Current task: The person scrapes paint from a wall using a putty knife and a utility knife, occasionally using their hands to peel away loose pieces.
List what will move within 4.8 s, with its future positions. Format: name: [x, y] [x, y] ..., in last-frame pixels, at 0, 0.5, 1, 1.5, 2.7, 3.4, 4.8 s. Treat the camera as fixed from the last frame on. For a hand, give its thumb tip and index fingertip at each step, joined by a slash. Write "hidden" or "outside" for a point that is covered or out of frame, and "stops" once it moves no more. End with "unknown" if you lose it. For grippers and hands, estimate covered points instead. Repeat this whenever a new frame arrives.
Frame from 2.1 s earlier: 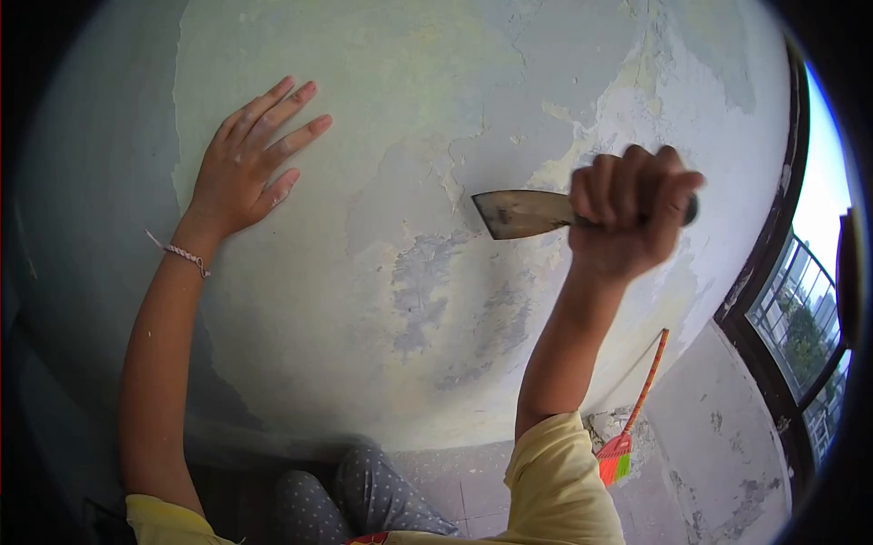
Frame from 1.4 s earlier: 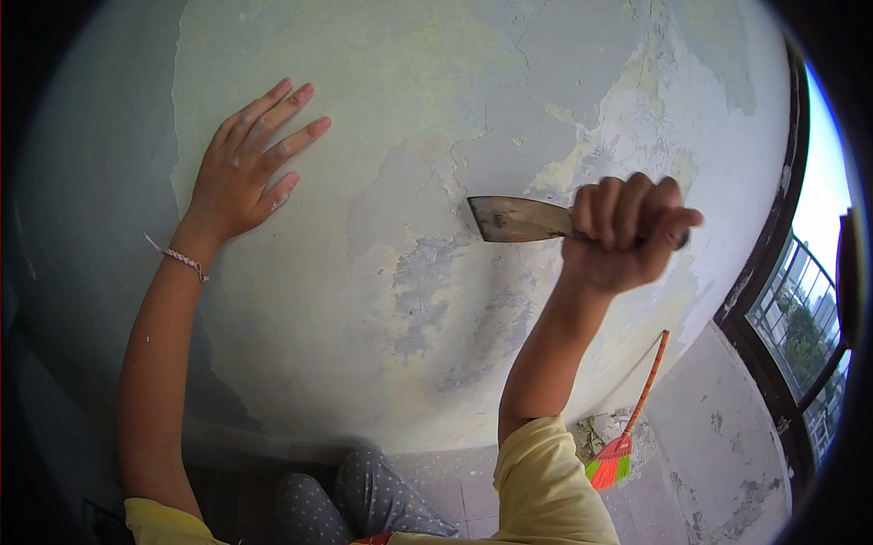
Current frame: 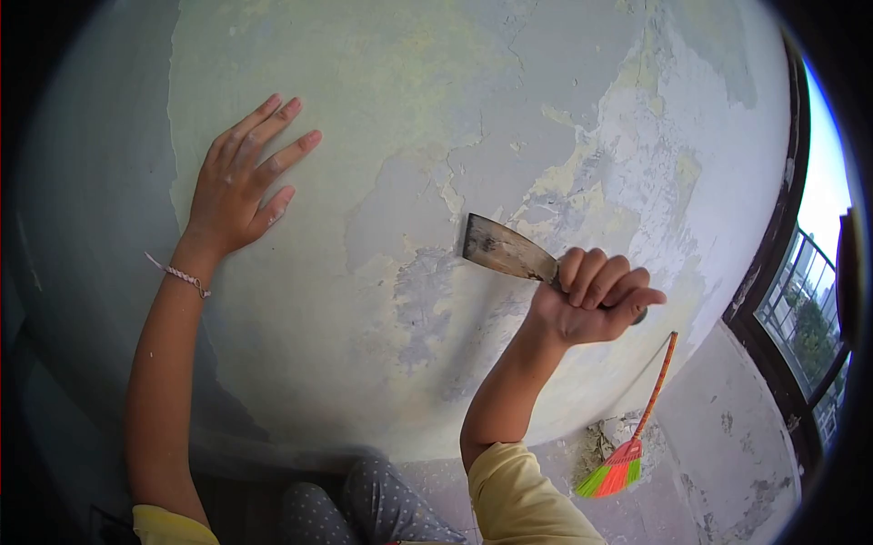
metal putty knife with dark handle: [540, 264] [572, 282] [527, 253] [532, 240] [527, 229] [528, 229] [593, 229]
right hand: [667, 299]/[613, 304] [680, 319]/[628, 322] [662, 283]/[608, 288] [675, 240]/[617, 252] [682, 210]/[619, 234] [669, 213]/[610, 237] [728, 269]/[666, 267]

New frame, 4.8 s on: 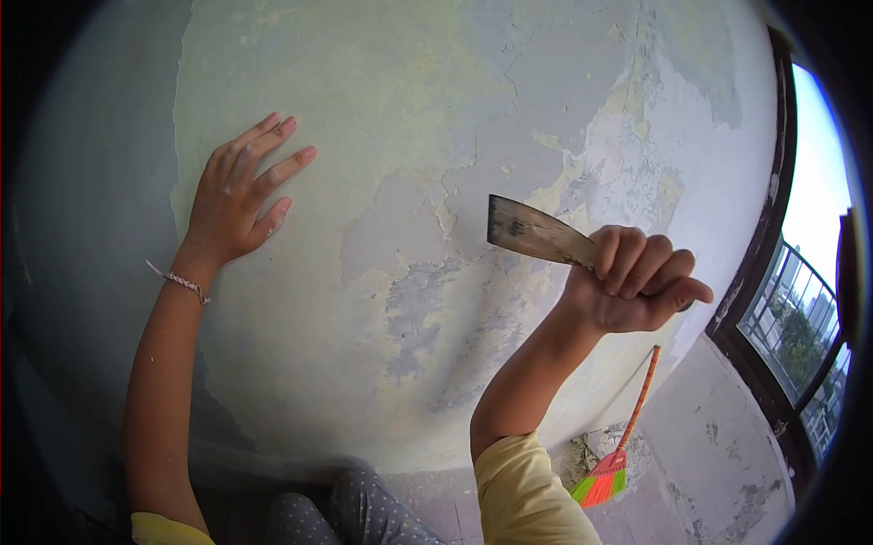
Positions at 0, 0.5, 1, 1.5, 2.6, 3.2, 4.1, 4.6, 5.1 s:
metal putty knife with dark handle: [577, 248] [570, 258] [550, 234] [511, 223] [556, 235] [560, 246] [501, 220] [503, 236] [518, 228]
right hand: [703, 283]/[644, 282] [705, 312]/[640, 302] [701, 274]/[640, 277] [646, 211]/[587, 233] [691, 256]/[632, 266] [693, 278]/[629, 278] [667, 236]/[602, 242] [646, 209]/[587, 232] [666, 195]/[611, 219]

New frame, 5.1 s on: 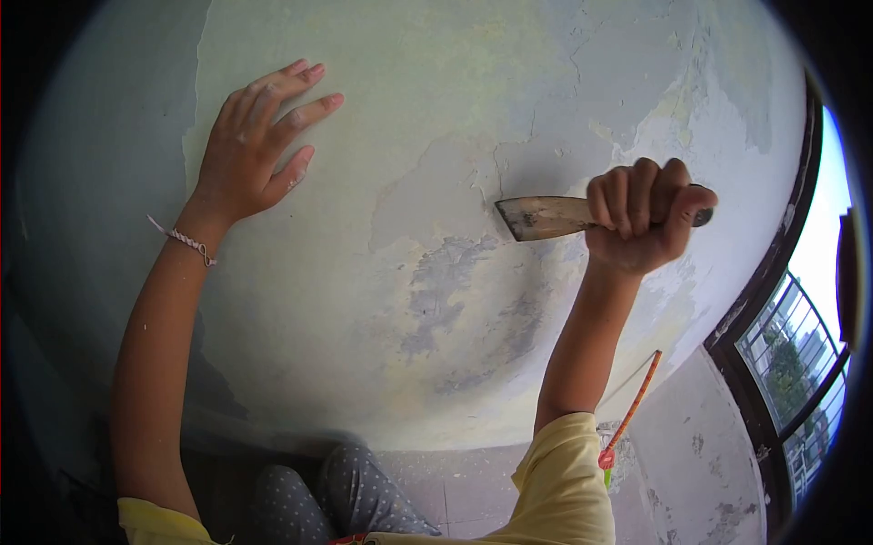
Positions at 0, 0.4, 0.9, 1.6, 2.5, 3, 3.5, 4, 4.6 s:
metal putty knife with dark handle: [576, 214] [518, 231] [565, 231] [550, 200] [608, 218] [605, 220] [544, 216] [555, 220] [550, 205]
right hand: [724, 208]/[668, 221] [670, 195]/[606, 220] [721, 227]/[651, 239] [714, 193]/[648, 204] [752, 242]/[688, 246] [733, 252]/[671, 251] [693, 223]/[628, 230] [715, 195]/[655, 226] [723, 186]/[653, 214]

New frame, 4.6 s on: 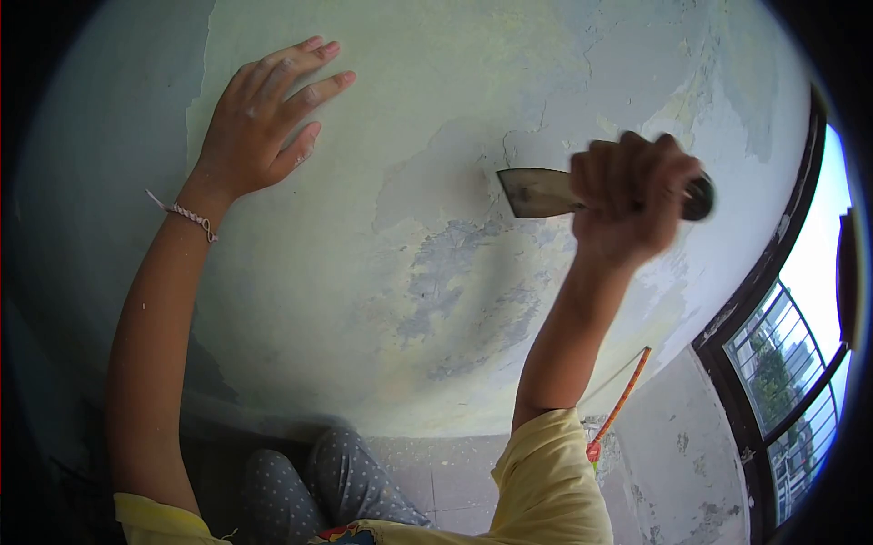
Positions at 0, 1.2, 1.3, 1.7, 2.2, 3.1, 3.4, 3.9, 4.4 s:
metal putty knife with dark handle: [563, 192] [497, 201] [468, 220] [530, 222] [615, 237] [456, 448] [483, 470] [434, 436] [443, 437]
left hand: [303, 114]/[352, 75] [305, 114]/[352, 76] [305, 111]/[351, 72] [302, 111]/[349, 74] [307, 115]/[351, 74] [222, 496]/[209, 475] [193, 535]/[177, 529] [339, 526]/[337, 483] outside
right hand: [730, 187]/[661, 208] [628, 131]/[584, 178] [585, 143]/[550, 190] [690, 217]/[622, 228] [747, 258]/[688, 259] [447, 412]/[459, 428] [483, 432]/[488, 444] [420, 436]/[432, 446] [428, 436]/[438, 447]

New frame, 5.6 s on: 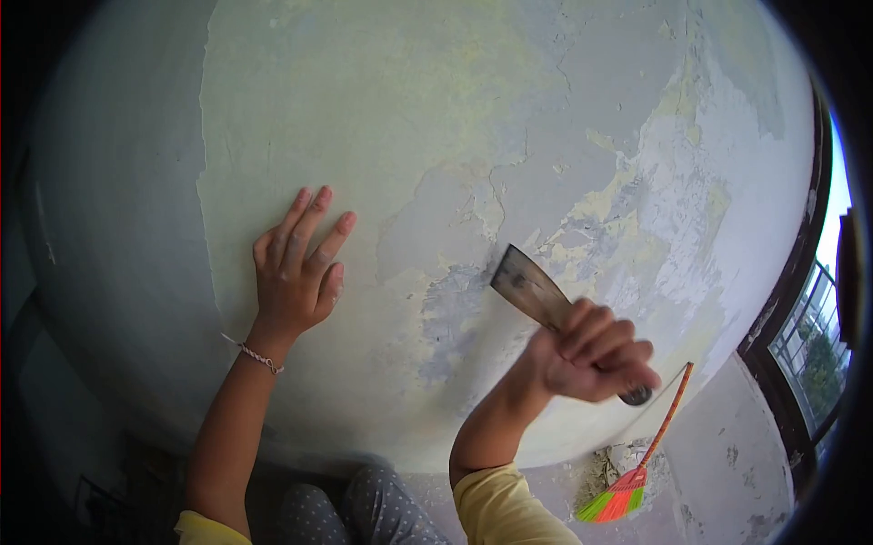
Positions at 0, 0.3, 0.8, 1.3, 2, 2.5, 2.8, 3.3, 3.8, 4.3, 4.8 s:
metal putty knife with dark handle: [554, 309] [589, 339] [495, 282] [561, 334] [576, 325] [565, 300] [557, 290] [577, 320] [568, 312] [549, 289] [483, 329]
left hand: [336, 260]/[347, 215] [333, 260]/[347, 217] [333, 264]/[351, 222] [327, 265]/[365, 231] stops
right hand: [665, 393]/[614, 374] [679, 404]/[628, 389] [629, 321]/[570, 323] [661, 396]/[604, 381] [667, 387]/[614, 372] [668, 365]/[616, 353] [664, 351]/[607, 343] [668, 398]/[615, 379] [671, 381]/[618, 368] [660, 342]/[601, 336] [475, 491]/[497, 416]

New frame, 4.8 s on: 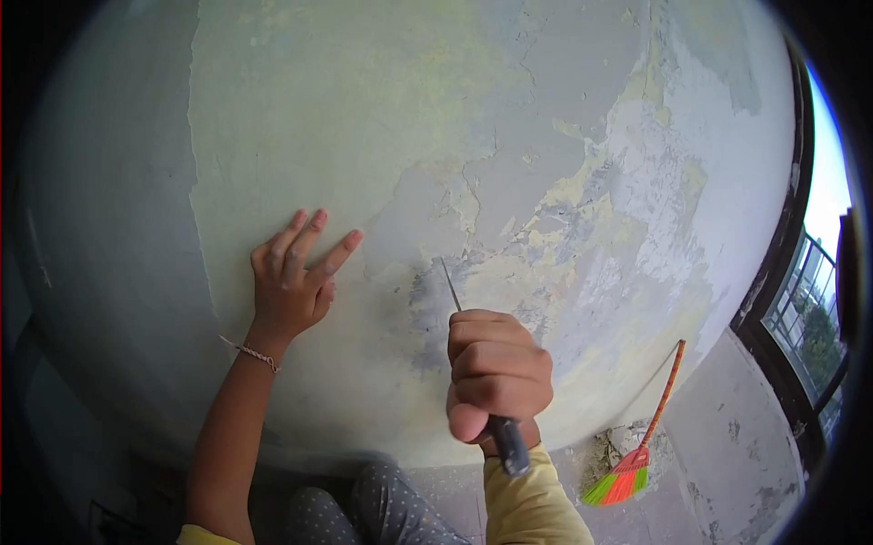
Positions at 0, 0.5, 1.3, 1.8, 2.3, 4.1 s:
metal putty knife with dark handle: [458, 307] [510, 233] [536, 238] [563, 244] [575, 242] [600, 248]
right hand: [461, 456]/[480, 389] [652, 246]/[586, 244] [669, 225]/[611, 240] [712, 247]/[647, 257] [718, 251]/[653, 256] [712, 250]/[654, 257]

